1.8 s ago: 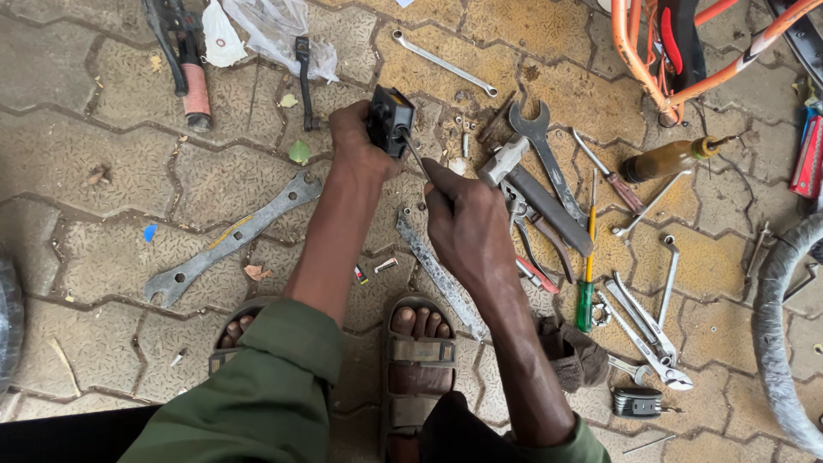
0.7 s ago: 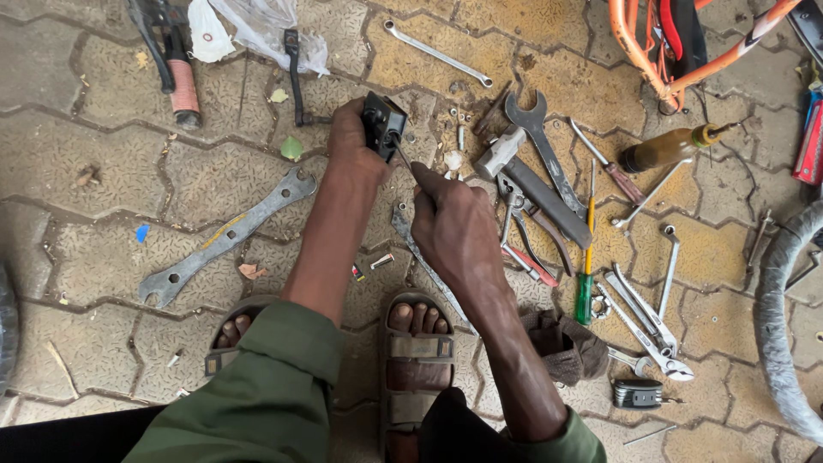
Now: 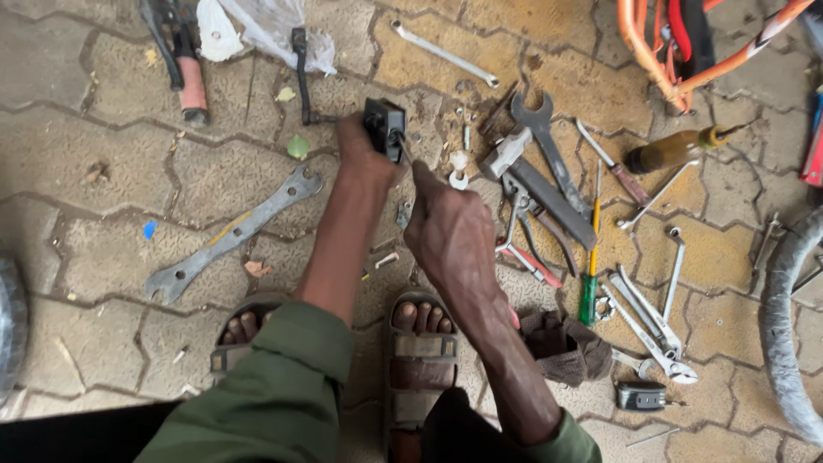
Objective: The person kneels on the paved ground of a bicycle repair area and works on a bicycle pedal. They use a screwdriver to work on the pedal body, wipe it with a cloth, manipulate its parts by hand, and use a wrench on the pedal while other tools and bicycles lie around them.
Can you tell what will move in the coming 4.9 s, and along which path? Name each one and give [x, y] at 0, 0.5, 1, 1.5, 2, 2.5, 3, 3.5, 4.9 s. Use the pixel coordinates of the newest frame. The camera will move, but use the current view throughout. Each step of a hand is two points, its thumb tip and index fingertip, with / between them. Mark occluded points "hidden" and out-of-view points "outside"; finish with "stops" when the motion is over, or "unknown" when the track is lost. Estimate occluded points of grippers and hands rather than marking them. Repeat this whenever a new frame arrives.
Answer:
black bicycle pedal: [385, 129] [385, 127] [382, 128] [384, 128] [387, 117] [435, 176] [483, 131] [461, 126] [416, 123]
short green-handled screwdriver: [408, 154] [405, 153] [403, 152] [405, 154] [447, 195] [466, 240] stops
left hand: [369, 100]/[376, 100] [368, 96]/[375, 99] [360, 102]/[370, 104] [360, 111]/[369, 110] [368, 84]/[376, 83] [448, 86]/[440, 101] [504, 171]/[471, 106] [429, 131]/[436, 124] [397, 138]/[408, 126]
right hand: [434, 197]/[420, 167] [425, 200]/[417, 160] [425, 201]/[417, 161] [430, 202]/[420, 163] [459, 221]/[455, 213] [472, 146]/[449, 150] [506, 149]/[506, 133] [502, 124]/[506, 129] [433, 129]/[443, 108]

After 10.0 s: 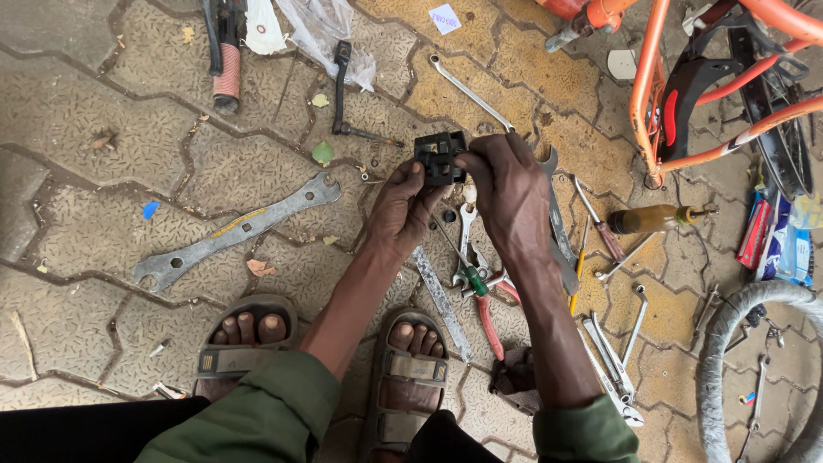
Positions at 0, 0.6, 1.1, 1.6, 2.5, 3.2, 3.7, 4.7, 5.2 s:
black bicycle pedal: [441, 158] [442, 158] [446, 159] [444, 160] [441, 159] [433, 153] [417, 142] [459, 145] [466, 140]
left hand: [419, 162]/[426, 157] [418, 161]/[425, 156] [420, 162]/[424, 153] [419, 161]/[426, 153] [419, 157]/[423, 151] [413, 151]/[417, 147] [397, 150]/[400, 139] [430, 145]/[441, 136] [437, 142]/[440, 132]
right hand: [463, 157]/[474, 152] [474, 160]/[479, 155] [485, 159]/[487, 162] [488, 163]/[481, 165] [506, 166]/[497, 165] [566, 196]/[570, 195] [525, 240]/[514, 235] [499, 134]/[491, 121] [539, 163]/[533, 141]

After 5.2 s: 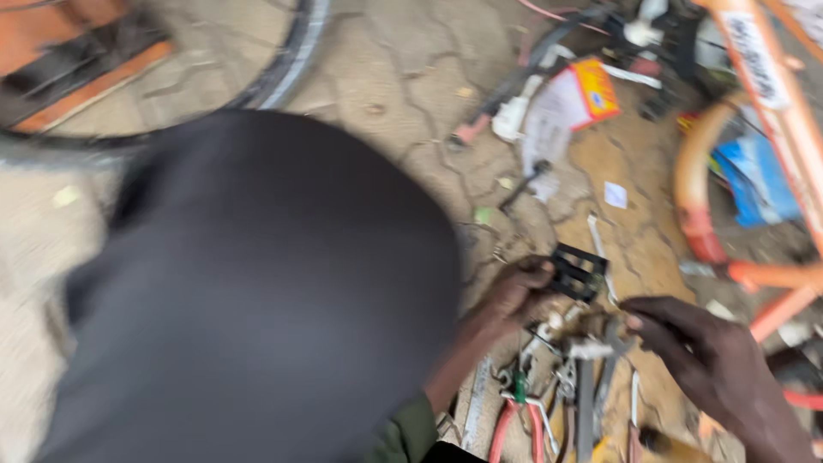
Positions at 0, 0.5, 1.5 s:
black bicycle pedal: [577, 273] [550, 341] [522, 352]
left hand: [555, 258]/[561, 253] [533, 314]/[538, 309] [501, 329]/[512, 330]
right hand: [634, 326]/[635, 309] [622, 456]/[615, 408] [117, 317]/[43, 279]

